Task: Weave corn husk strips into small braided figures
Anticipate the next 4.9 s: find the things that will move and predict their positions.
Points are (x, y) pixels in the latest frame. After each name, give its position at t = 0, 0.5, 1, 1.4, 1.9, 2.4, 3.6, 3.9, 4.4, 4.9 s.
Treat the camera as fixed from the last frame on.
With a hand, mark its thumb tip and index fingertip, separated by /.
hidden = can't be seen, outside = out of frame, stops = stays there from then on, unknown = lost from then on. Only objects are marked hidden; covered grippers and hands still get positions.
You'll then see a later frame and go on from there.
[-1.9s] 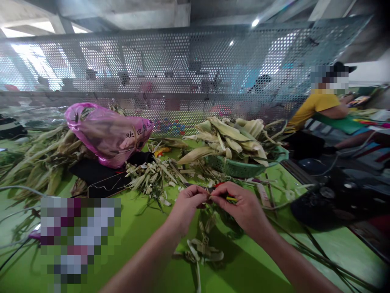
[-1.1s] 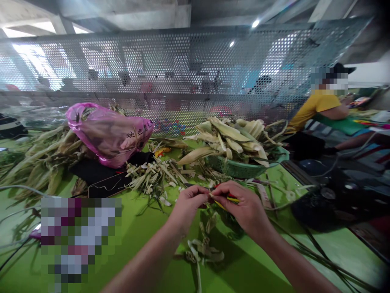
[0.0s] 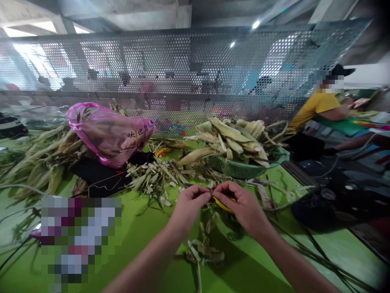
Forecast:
braided corn husk figure: (204, 247) (204, 247) (204, 247) (204, 247) (207, 253) (208, 264) (215, 202) (219, 203) stops
thin green binding thread: (212, 193) (208, 192) (212, 192) (213, 191) (225, 190) (215, 218) hidden hidden hidden hidden
left hand: (213, 194)/(213, 196) (211, 194)/(209, 200) (213, 194)/(215, 201) (205, 191)/(207, 196) (193, 265)/(193, 251) (190, 273)/(187, 265) (216, 200)/(217, 199) (222, 200)/(220, 199) (221, 199)/(218, 198) (220, 197)/(217, 201)
right hand: (215, 193)/(216, 194) (215, 195)/(210, 194) (217, 193)/(216, 194) (223, 189)/(222, 190) (229, 189)/(229, 190) (216, 221)/(217, 222) (222, 190)/(223, 194) (220, 191)/(223, 196) (222, 192)/(225, 198) (219, 196)/(224, 202)

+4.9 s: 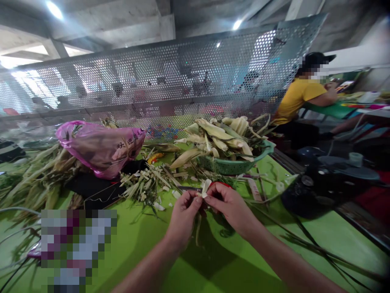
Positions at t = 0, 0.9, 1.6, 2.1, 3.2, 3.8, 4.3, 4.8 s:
braided corn husk figure: (202, 200) (202, 206) (196, 209) (196, 210) (198, 210) (197, 207) (196, 209) (189, 208)
left hand: (203, 196)/(203, 199) (205, 199)/(200, 200) (200, 196)/(198, 198) (200, 197)/(196, 198) (197, 195)/(192, 194) (196, 197)/(193, 199) (194, 194)/(191, 195) (191, 192)/(188, 193)
right hand: (203, 195)/(210, 199) (204, 194)/(205, 196) (204, 197)/(207, 202) (202, 197)/(203, 196) (198, 200)/(200, 195) (202, 205)/(199, 204) (201, 197)/(200, 196) (210, 189)/(210, 192)

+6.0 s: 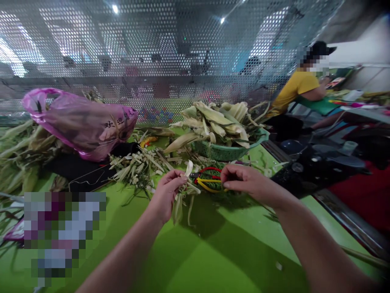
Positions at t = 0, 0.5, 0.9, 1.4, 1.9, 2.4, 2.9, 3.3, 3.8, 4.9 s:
braided corn husk figure: (186, 189) (195, 197) (197, 197) (189, 191) (200, 203) (188, 193) (191, 201) (192, 194) (191, 200) (195, 198)
left hand: (187, 178)/(184, 177) (200, 191)/(195, 187) (202, 192)/(197, 189) (195, 182)/(190, 180) (200, 202)/(204, 201) (190, 180)/(186, 181) (190, 193)/(195, 195) (197, 187)/(190, 186) (189, 196)/(193, 196) (197, 197)/(196, 195)
right hand: (223, 184)/(224, 184) (219, 176)/(220, 175) (214, 174)/(216, 173) (210, 183)/(211, 184) (204, 185)/(205, 188) (198, 190)/(196, 194) (202, 189)/(199, 193) (201, 183)/(201, 188) (200, 188)/(198, 192) (200, 183)/(201, 188)

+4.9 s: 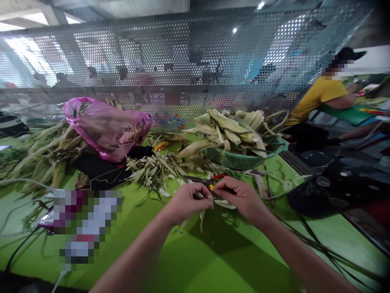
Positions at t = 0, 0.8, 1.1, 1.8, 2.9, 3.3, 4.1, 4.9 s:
braided corn husk figure: (210, 205) (205, 211) (207, 201) (206, 200) (207, 198) (209, 199) (206, 211) (212, 223)
left hand: (212, 204)/(211, 201) (206, 202)/(210, 203) (215, 197)/(209, 195) (198, 189)/(202, 192) (204, 191)/(204, 182) (210, 189)/(211, 190) (209, 195)/(209, 194) (217, 207)/(211, 203)
right hand: (215, 190)/(216, 195) (215, 193)/(213, 198) (216, 188)/(213, 187) (209, 191)/(206, 192) (213, 190)/(216, 193) (212, 191)/(216, 195) (220, 196)/(219, 198) (216, 193)/(215, 198)

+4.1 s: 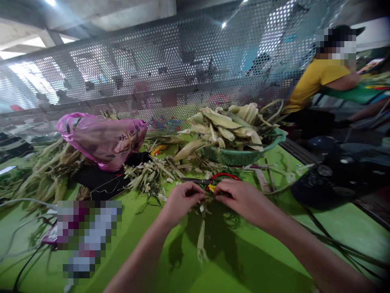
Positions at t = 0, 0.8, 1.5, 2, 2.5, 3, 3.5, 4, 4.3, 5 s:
braided corn husk figure: (203, 214) (209, 226) (205, 219) (209, 220) (209, 217) (210, 214) (206, 211) (205, 208) stops
left hand: (205, 196)/(205, 196) (214, 209)/(208, 205) (209, 194)/(203, 194) (211, 196)/(205, 195) (209, 201)/(203, 195) (200, 198)/(204, 195) (197, 193)/(205, 189) (195, 191)/(202, 190) (197, 191)/(203, 191) (199, 192)/(205, 192)
right hand: (217, 196)/(216, 199) (210, 194)/(210, 199) (213, 197)/(212, 199) (215, 195)/(214, 198) (214, 196)/(211, 194) (210, 199)/(207, 193) (206, 196)/(205, 191) (207, 195)/(204, 187) (211, 190)/(204, 186) (211, 190)/(208, 190)

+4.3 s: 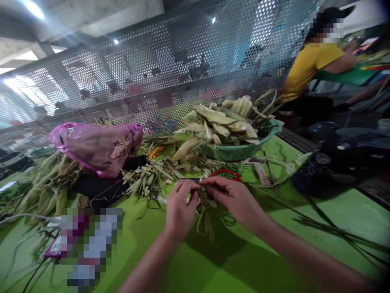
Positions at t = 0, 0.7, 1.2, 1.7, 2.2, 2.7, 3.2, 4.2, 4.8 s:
braided corn husk figure: (205, 205) (204, 207) (204, 206) (201, 200) (201, 201) (202, 202) (204, 205) (206, 209) (210, 214)
left hand: (194, 191)/(201, 191) (197, 192)/(203, 192) (198, 192)/(203, 191) (196, 187)/(195, 186) (196, 185)/(193, 187) (194, 186)/(193, 185) (201, 190)/(195, 189) (202, 189)/(197, 189) (207, 198)/(204, 197)
right hand: (208, 189)/(201, 185) (208, 189)/(206, 189) (208, 189)/(206, 190) (211, 187)/(212, 191) (213, 190)/(213, 191) (211, 189)/(212, 191) (209, 188)/(211, 192) stops

